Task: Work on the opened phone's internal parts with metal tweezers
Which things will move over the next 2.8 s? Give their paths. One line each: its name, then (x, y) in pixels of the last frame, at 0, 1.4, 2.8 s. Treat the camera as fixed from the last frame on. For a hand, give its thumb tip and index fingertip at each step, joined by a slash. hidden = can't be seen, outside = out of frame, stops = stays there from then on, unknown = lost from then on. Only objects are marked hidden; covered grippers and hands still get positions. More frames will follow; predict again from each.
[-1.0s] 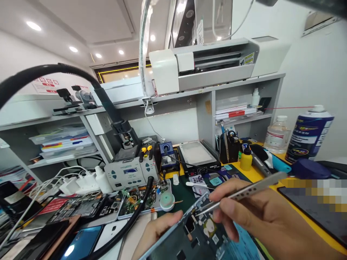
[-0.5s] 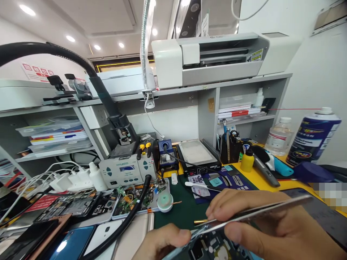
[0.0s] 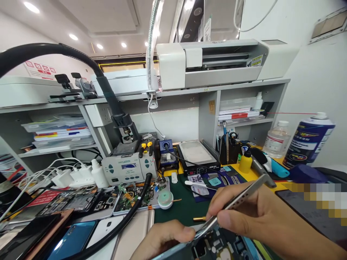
metal tweezers: (232, 204) (231, 207) (237, 214)
opened light blue phone: (209, 246) hidden (206, 255)
right hand: (216, 216)/(210, 216) (211, 211)/(209, 216) (217, 224)/(213, 224)

